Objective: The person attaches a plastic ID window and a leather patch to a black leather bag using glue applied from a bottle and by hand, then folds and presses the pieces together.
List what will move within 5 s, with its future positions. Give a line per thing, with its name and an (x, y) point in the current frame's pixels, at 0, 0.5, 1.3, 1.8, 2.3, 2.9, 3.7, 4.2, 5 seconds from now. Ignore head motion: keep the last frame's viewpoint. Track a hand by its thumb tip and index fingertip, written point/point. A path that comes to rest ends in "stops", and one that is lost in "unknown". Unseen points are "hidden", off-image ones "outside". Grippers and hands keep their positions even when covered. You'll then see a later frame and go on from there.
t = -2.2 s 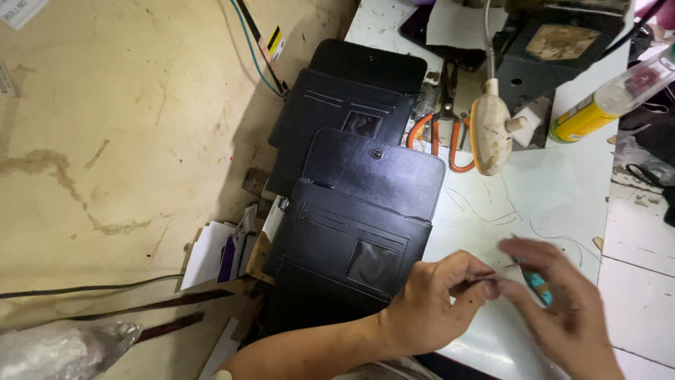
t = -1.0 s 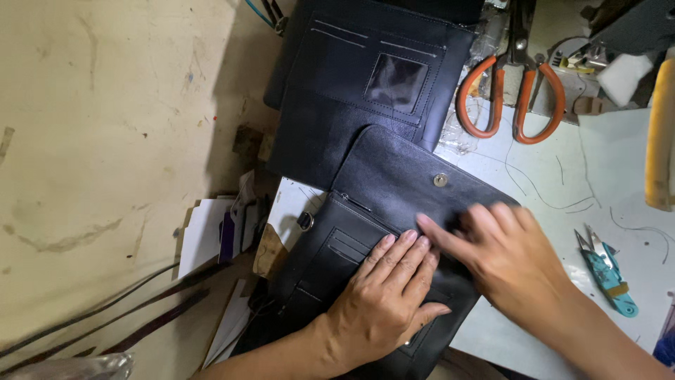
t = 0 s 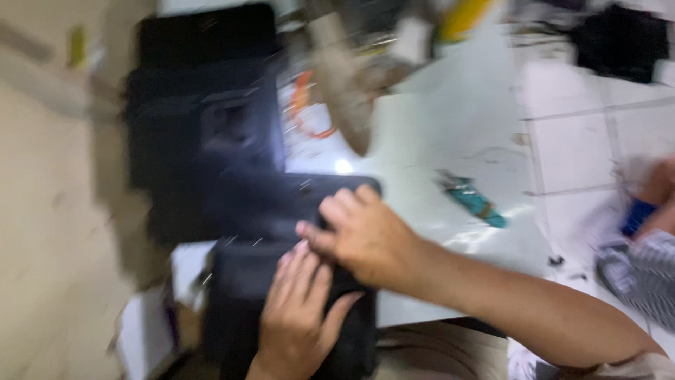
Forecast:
small white cloth scrap: hidden hidden hidden hidden (423, 176) (500, 133) (520, 44) (520, 58) (566, 29)
left hand: (359, 297)/(330, 258) (362, 288)/(335, 249) (366, 287)/(334, 246) (436, 227)/(418, 178) (414, 185)/(412, 189) (490, 135)/(480, 149) (514, 47)/(501, 63) (511, 64)/(497, 79) (560, 32)/(554, 25)
right hand: (319, 248)/(298, 228) (326, 234)/(295, 213) (329, 222)/(289, 205) (461, 202)/(439, 193) (517, 179)/(499, 183) (589, 120)/(581, 93) (600, 10)/(571, 66) (617, 31)/(606, 35) (582, 28)/(587, 27)

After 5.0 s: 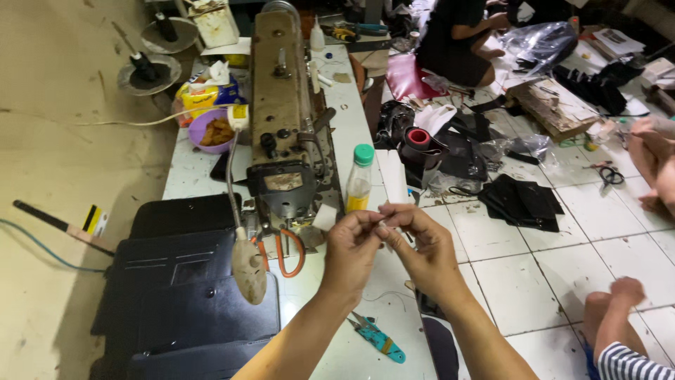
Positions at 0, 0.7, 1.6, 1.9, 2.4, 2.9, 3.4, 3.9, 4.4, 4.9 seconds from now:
plastic bottle with green cap and yellow label: (360, 179) (365, 175) (408, 152) (385, 175) (357, 170) (368, 193) stops
small white cloth scrap: (381, 223) (369, 139) (464, 223) (454, 204) (418, 200) (416, 301) (260, 357) (256, 359) outside outside
left hand: (385, 222)/(382, 218) (379, 176)/(361, 158) (459, 183)/(461, 179) (409, 187)/(420, 174) (376, 182)/(355, 164) (341, 257)/(334, 231) outside outside outside outside
right hand: (380, 226)/(383, 225) (366, 144)/(366, 134) (475, 212)/(474, 211) (454, 196)/(458, 196) (416, 190)/(421, 189) (421, 290)/(426, 292) (264, 356)/(267, 356) (258, 357)/(266, 356) outside outside

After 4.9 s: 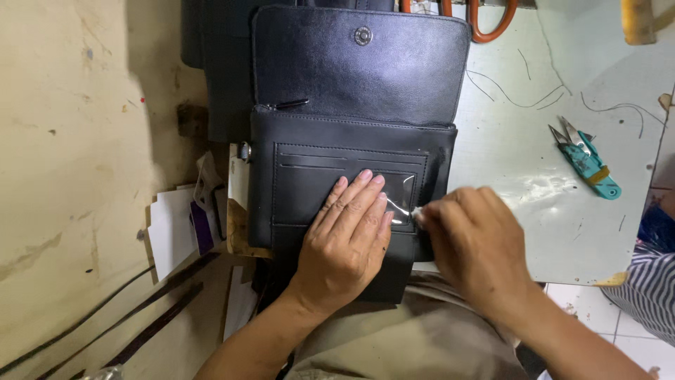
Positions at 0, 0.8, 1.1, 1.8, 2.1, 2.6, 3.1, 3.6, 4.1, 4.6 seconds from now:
black leather bag with flap and ID window: (353, 158) (353, 158) (353, 158) (353, 158) (353, 158) (353, 158) (353, 158) (353, 158) (353, 158) (366, 126)
small white cloth scrap: (418, 215) (290, 138) (264, 150) (281, 151) (349, 166) (343, 151) (422, 155) (376, 161) (386, 192) (398, 229)
left hand: (389, 212)/(388, 197) (382, 326)/(374, 234) (354, 277)/(372, 233) (354, 273)/(370, 233) (355, 278)/(371, 235) (372, 302)/(374, 231) (370, 309)/(376, 232) (373, 326)/(378, 236) (352, 338)/(365, 255) (369, 176)/(322, 133)
right hand: (422, 213)/(430, 215) (269, 137)/(279, 142) (244, 151)/(257, 158) (269, 159)/(278, 162) (345, 172)/(357, 170) (341, 156)/(349, 160) (418, 170)/(426, 170) (376, 161)/(384, 165) (307, 156)/(316, 158) (412, 250)/(397, 248)

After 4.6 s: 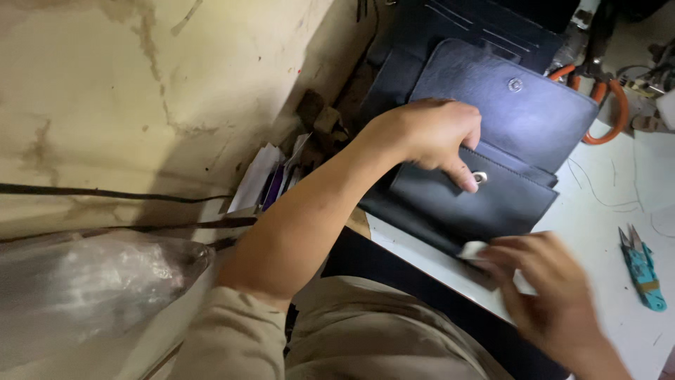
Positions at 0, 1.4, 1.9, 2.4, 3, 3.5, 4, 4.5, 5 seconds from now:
black leather bag with flap and ID window: (485, 158) (493, 156) (463, 170) (471, 172) (474, 175) (467, 186) stops
small white cloth scrap: (472, 251) (397, 212) (462, 232) (408, 174) (477, 173) (622, 170) stops
left hand: (469, 196)/(449, 149) (473, 189)/(470, 149) (439, 295)/(455, 270) (435, 301)/(458, 274) (431, 302)/(459, 281) (433, 304)/(458, 267) (494, 282)/(520, 234) (476, 284)/(489, 237) (479, 275)/(486, 235)
right hand: (491, 266)/(479, 259) (403, 221)/(402, 212) (466, 218)/(461, 210) (403, 166)/(410, 174) (503, 170)/(498, 170) outside (632, 186)/(636, 197) (588, 237)/(607, 260) (533, 223)/(517, 211)

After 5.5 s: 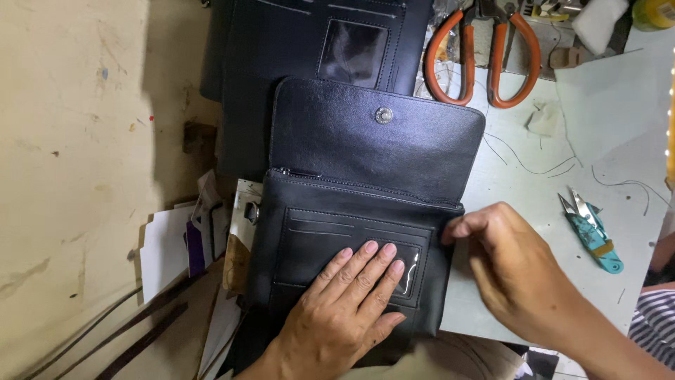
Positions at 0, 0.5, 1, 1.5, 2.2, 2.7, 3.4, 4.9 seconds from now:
left hand: (404, 314)/(400, 266) (404, 312)/(400, 266) (403, 315)/(399, 267) (374, 312)/(355, 266) (371, 314)/(356, 268) (370, 315)/(356, 265) (371, 315)/(359, 263) (411, 365)/(405, 353)
right hand: (484, 243)/(457, 235) (493, 244)/(469, 241) (445, 256)/(444, 264) (349, 262)/(324, 233) (288, 220)/(284, 219) (322, 212)/(321, 210) (369, 227)/(366, 230) (455, 275)/(457, 227)

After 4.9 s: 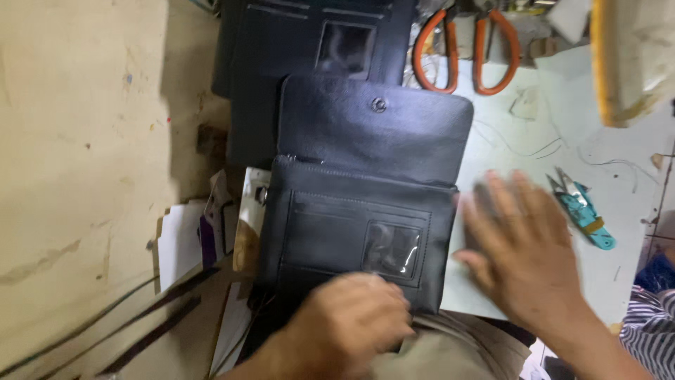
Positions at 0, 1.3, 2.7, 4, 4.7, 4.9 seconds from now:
black leather bag with flap and ID window: (361, 209) (381, 217) (413, 229) (388, 226) stops
left hand: (412, 330)/(406, 321) (437, 344)/(433, 312) (395, 296)/(389, 254) (358, 282)/(371, 240) (363, 275)/(374, 242) (364, 278)/(373, 242)
right hand: (454, 252)/(453, 204) (472, 263)/(480, 274) (426, 347)/(422, 295) (397, 363)/(384, 307) (469, 226)/(444, 220) (443, 265)/(425, 237)

